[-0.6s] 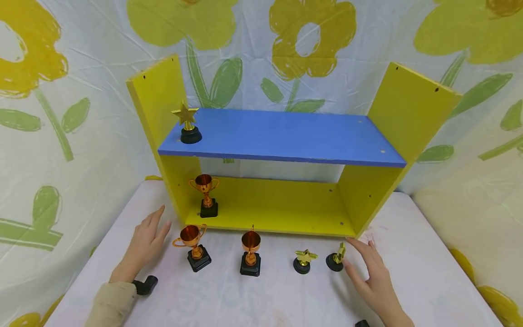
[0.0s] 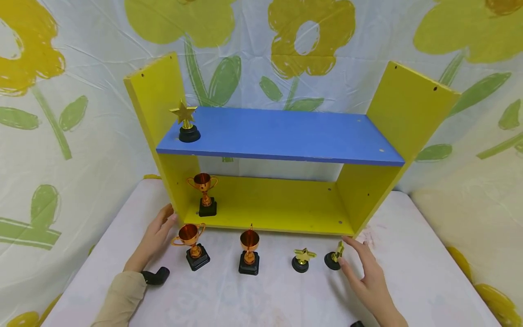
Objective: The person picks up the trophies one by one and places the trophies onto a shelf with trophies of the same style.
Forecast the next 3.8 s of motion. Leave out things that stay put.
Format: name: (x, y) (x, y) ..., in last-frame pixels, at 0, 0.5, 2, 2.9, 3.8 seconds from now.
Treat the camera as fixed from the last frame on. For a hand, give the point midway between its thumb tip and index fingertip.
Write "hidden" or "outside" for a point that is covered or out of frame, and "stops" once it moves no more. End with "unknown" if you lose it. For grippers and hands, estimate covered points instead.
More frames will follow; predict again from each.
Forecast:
left hand: (183, 209) (192, 211) (195, 218) stops

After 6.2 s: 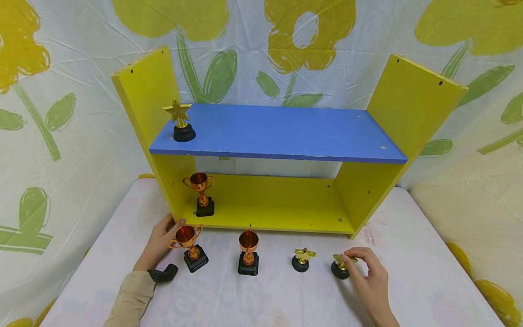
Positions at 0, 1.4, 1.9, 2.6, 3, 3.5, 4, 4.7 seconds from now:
gold star trophy with round black base: (341, 265) (341, 264) (342, 262) (343, 257) (345, 253) (346, 246) (347, 243) (347, 242)
right hand: (353, 256) (355, 255) (357, 254) (357, 249) (360, 246) (362, 239) (365, 236) (366, 234)

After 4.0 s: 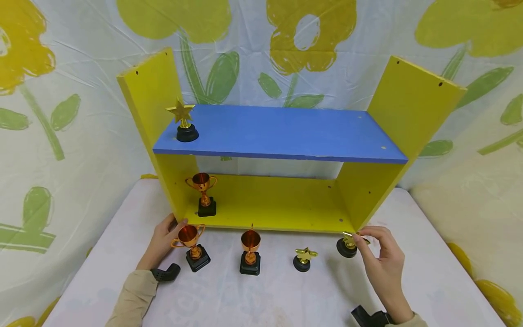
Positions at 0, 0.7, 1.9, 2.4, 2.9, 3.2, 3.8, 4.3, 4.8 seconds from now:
gold star trophy with round black base: (348, 243) (348, 241) (348, 240) (348, 238) (347, 236) (346, 234) (343, 230) (338, 222) (331, 217)
right hand: (366, 236) (367, 233) (367, 229) (367, 227) (368, 224) (366, 223) (364, 220) (359, 212) (353, 204)

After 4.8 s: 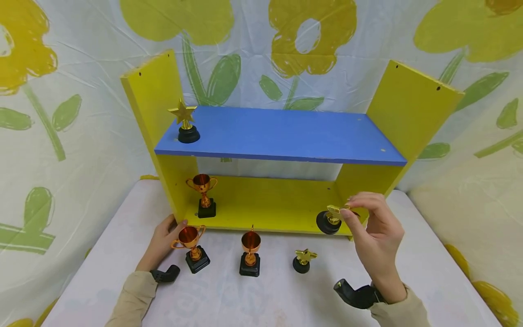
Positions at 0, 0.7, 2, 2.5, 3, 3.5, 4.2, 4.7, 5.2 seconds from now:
gold star trophy with round black base: (332, 218) (323, 209) (318, 198) (317, 191) (315, 180) (311, 167) (298, 149) (287, 136) (280, 131)
right hand: (353, 205) (344, 196) (341, 188) (340, 180) (339, 166) (334, 151) (317, 128) (303, 116) (292, 108)

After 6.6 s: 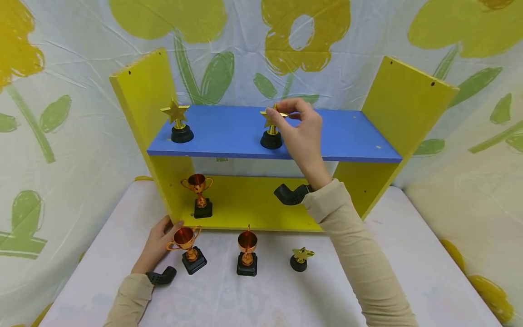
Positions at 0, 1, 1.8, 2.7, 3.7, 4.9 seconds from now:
right hand: (281, 110) (297, 109) (306, 140) (325, 173) (337, 211) (320, 233)

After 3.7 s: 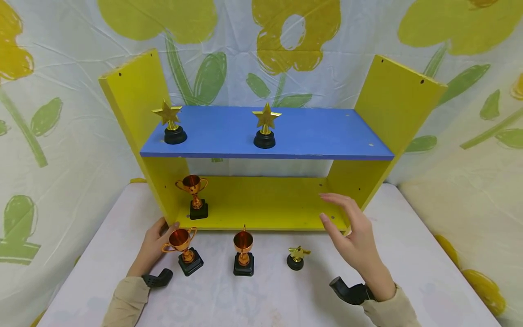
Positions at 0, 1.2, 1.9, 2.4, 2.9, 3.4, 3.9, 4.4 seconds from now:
right hand: (330, 209) (315, 231) (308, 247) (307, 254) stops

